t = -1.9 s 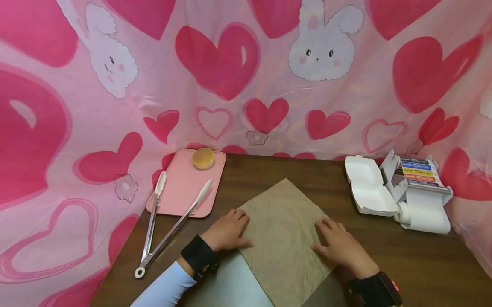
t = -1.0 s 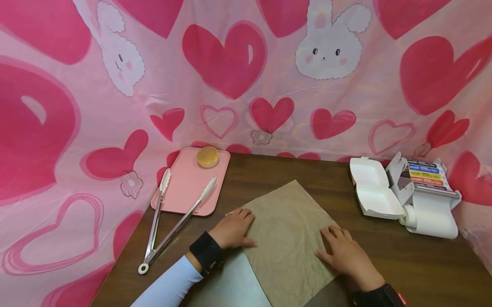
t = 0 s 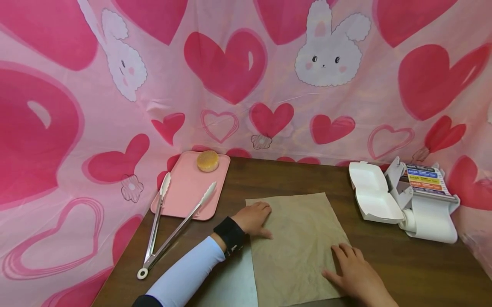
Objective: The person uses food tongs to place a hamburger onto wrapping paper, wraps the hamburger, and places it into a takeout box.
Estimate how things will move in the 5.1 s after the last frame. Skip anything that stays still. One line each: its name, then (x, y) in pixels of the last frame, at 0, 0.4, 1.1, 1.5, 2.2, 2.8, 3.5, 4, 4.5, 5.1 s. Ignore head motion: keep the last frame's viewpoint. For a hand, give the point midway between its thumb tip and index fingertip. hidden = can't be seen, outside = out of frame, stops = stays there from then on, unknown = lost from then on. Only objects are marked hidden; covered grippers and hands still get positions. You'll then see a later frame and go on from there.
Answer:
pink plastic tray: (192, 184) (192, 184) (192, 184) (192, 184) (192, 184) (192, 184) (195, 185) (198, 187) (203, 189) (205, 190)
left hand: (269, 226) (276, 225) (279, 223) (280, 224) (227, 213) (208, 214) (211, 216) (215, 218) (220, 221) (221, 224)
right hand: (324, 263) (327, 269) (328, 271) stops

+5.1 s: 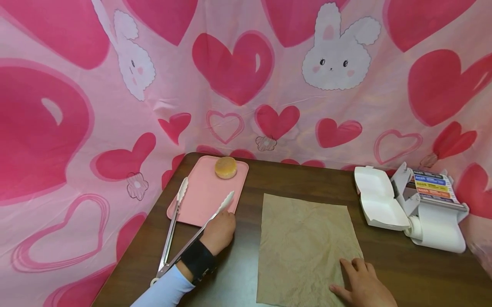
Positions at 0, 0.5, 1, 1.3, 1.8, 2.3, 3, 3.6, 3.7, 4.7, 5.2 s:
metal tongs with white tips: (182, 235) (182, 235) (189, 235) (191, 234) (194, 230) (201, 217) (250, 221) (292, 222) (297, 220) (293, 212) (290, 207)
left hand: (224, 225) (211, 208) (190, 217) (190, 220) (189, 221) (192, 209) (237, 191) (284, 197) (289, 198) (264, 209) (225, 226)
right hand: (333, 277) (334, 278) (334, 279) (334, 279) (334, 277) (335, 276) (316, 259) (279, 238) (281, 241) (301, 242) (306, 227)

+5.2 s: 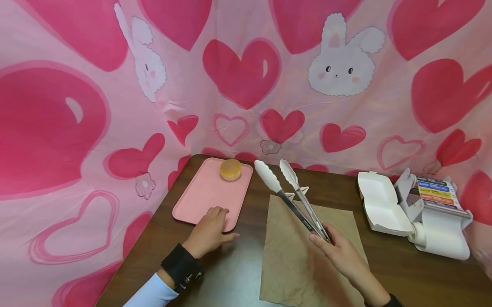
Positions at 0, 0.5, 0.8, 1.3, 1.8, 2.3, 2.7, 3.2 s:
metal tongs with white tips: (298, 205) (279, 195) (269, 190) (259, 185) (254, 186) (255, 184) (265, 186) (314, 208)
hamburger: (231, 170) (231, 170) (231, 170) (231, 170) (230, 170) (230, 170) (236, 168) (278, 181)
left hand: (230, 227) (216, 235) stops
right hand: (310, 229) (292, 214) (282, 207) (268, 199) (261, 198) (260, 198) (274, 199) (329, 226)

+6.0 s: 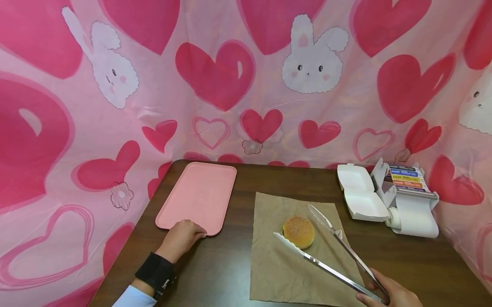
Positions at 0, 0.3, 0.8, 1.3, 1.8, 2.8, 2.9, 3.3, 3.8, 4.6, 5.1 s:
metal tongs with white tips: hidden (322, 258) (288, 250) (244, 232) (221, 206) (206, 199) (206, 199) (204, 203) stops
left hand: (201, 237) (202, 236) (202, 237) (202, 236) (201, 237) (201, 238) (201, 238) (199, 237) (199, 238) (240, 244) (266, 265)

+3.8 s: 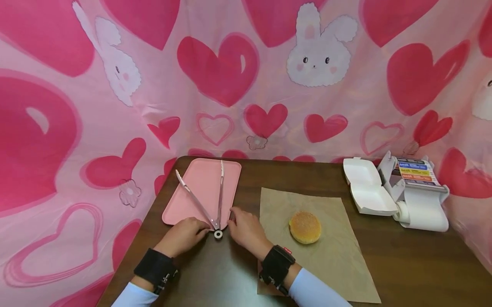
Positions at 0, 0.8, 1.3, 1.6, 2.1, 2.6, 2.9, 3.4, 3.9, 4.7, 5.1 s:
brown wrapping paper: (304, 240) (304, 240) (304, 240) (304, 240) (302, 240) (302, 239) (299, 237) (298, 234) stops
left hand: (205, 234) (246, 240) (271, 261) (277, 266) (278, 273) (276, 269) (270, 259) (263, 241) (262, 234) (265, 229) (276, 205)
right hand: (225, 218) (265, 256) (308, 266) (324, 239) (322, 221) (321, 221) (323, 226) (328, 236) stops

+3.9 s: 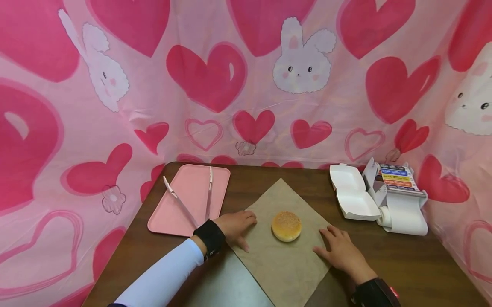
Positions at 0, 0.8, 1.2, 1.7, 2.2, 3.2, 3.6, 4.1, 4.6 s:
brown wrapping paper: (286, 236) (285, 236) (285, 236) (285, 236) (285, 235) (284, 245) stops
left hand: (250, 239) (253, 234) (264, 210) (275, 184) (287, 187) (287, 245) (288, 246) (290, 237) (289, 238)

